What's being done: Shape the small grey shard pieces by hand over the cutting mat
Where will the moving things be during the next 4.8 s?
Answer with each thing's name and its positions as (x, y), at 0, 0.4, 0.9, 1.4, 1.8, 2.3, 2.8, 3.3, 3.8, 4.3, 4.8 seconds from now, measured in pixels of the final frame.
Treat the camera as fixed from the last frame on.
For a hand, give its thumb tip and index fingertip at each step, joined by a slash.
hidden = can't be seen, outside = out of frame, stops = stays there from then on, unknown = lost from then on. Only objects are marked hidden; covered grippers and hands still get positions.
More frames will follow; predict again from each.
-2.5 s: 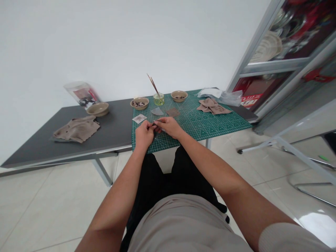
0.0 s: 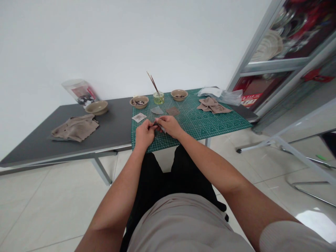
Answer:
left hand: (154, 126)/(153, 130) (154, 126)/(152, 130) (153, 126)/(151, 130) (154, 125)/(151, 128) (154, 126)/(152, 129) (154, 126)/(151, 129) (154, 126)/(151, 130) (155, 124)/(152, 123) (154, 125)/(153, 121) (155, 125)/(154, 123) (156, 127)/(154, 130)

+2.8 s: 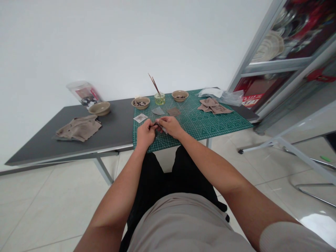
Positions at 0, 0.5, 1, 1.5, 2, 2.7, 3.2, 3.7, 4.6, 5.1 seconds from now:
left hand: (154, 127)/(152, 130) (156, 125)/(153, 124) (155, 125)/(154, 121) (156, 125)/(155, 124) (157, 127)/(155, 130) stops

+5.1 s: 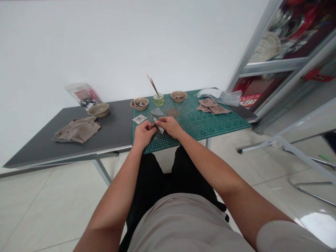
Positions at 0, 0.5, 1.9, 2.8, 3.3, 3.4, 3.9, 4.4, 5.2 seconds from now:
grey sandpaper piece: (160, 127) (160, 128) (161, 128) (159, 126) (158, 126) (157, 126) (159, 117) (158, 121) (159, 123)
left hand: (156, 128)/(153, 130) (155, 127)/(152, 130) (156, 128)/(153, 130) (152, 125)/(155, 118) (153, 126)/(156, 122) (153, 126)/(155, 124) (151, 124)/(152, 120) (154, 124)/(152, 123) (156, 126)/(155, 125)
right hand: (155, 122)/(155, 125) (155, 123)/(155, 125) (156, 123)/(157, 125) (156, 123)/(159, 120) (155, 124)/(159, 124) (154, 125)/(158, 125) (159, 119)/(159, 116) (155, 122)/(150, 118) (156, 125)/(153, 120)

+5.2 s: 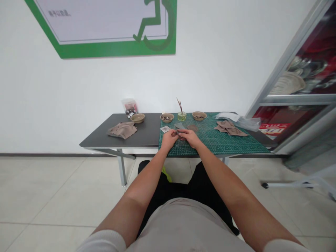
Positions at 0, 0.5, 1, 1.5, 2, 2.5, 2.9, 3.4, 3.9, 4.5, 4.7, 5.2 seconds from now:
right hand: (178, 135)/(177, 131) (177, 135)/(179, 134) (176, 134)/(180, 135) (177, 134)/(179, 135) (178, 136)/(180, 134) (177, 136)/(178, 136) (177, 135)/(179, 136) (179, 133)/(180, 134) (179, 134)/(184, 132) (176, 136)/(179, 136) stops

